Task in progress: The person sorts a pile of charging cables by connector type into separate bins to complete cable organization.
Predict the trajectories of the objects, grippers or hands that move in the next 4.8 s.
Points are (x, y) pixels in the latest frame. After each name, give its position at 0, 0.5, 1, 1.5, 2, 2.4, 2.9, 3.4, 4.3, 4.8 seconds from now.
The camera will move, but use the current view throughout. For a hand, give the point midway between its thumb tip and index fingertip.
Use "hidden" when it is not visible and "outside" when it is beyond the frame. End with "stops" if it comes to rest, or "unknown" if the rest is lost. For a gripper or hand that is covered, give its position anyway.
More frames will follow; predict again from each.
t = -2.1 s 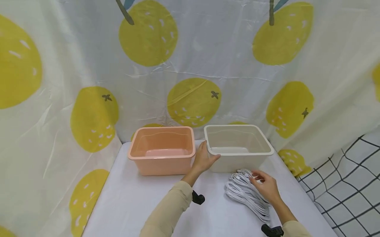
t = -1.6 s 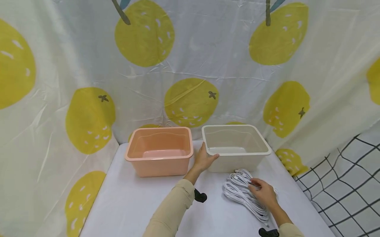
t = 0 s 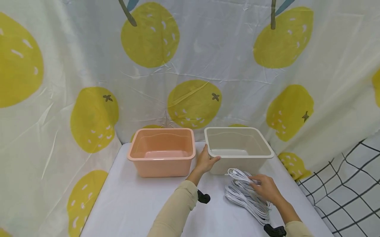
coiled white charging cable: (245, 178) (244, 168) (241, 153) (237, 146) (230, 145) (226, 151) hidden hidden hidden hidden
right hand: (254, 182) (254, 172) (251, 157) (247, 149) (241, 146) (239, 144) (239, 145) (240, 146) (247, 152) (251, 160)

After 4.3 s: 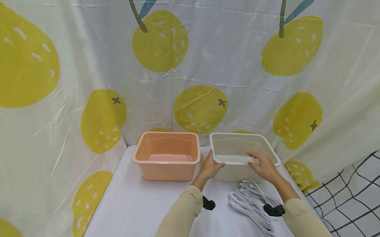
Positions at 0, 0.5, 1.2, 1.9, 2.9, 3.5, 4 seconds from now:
coiled white charging cable: hidden hidden (257, 191) (257, 191) (257, 191) (260, 184) (261, 175)
right hand: (253, 159) (257, 167) (265, 182) (266, 192) (270, 197) (273, 189) (274, 181)

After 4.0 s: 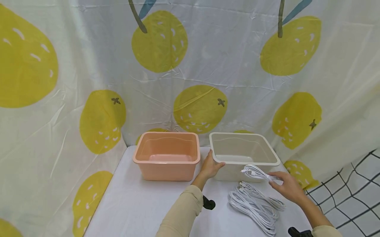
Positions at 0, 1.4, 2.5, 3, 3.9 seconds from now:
coiled white charging cable: (261, 174) (239, 139) hidden hidden hidden
right hand: (274, 180) (251, 141) (245, 138) (245, 141) (255, 152)

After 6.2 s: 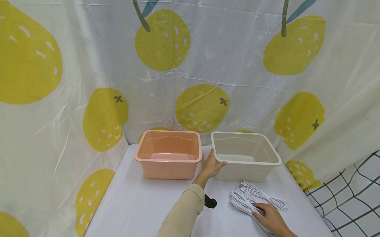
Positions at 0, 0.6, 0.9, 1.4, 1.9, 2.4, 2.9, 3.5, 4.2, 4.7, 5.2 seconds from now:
coiled white charging cable: (251, 205) (250, 204) (251, 201) (253, 194) (256, 184) (256, 172) (254, 156) (246, 148) (238, 155) hidden hidden
right hand: (256, 211) (257, 211) (259, 209) (262, 202) (266, 190) (266, 178) (265, 161) (258, 152) (251, 143) stops

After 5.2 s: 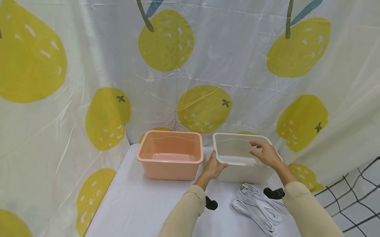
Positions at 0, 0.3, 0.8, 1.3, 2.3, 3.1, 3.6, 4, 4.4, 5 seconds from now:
coiled white charging cable: (253, 215) (253, 215) (253, 215) (253, 215) (253, 215) (253, 214) (251, 210) (253, 199) (255, 187) (254, 162)
right hand: (255, 147) (259, 150) (263, 156) (268, 169) (261, 203) (255, 217) (255, 213) (258, 202) (261, 191) (262, 166)

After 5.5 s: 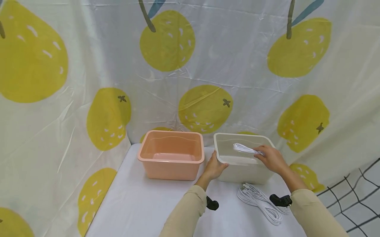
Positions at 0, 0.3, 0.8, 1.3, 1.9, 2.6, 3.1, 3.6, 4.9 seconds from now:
coiled white charging cable: (249, 150) (247, 143) (241, 142) (235, 162) stops
right hand: (258, 153) (256, 146) (252, 137) (253, 139) (255, 145) (262, 154) (267, 165) (269, 180) (263, 206)

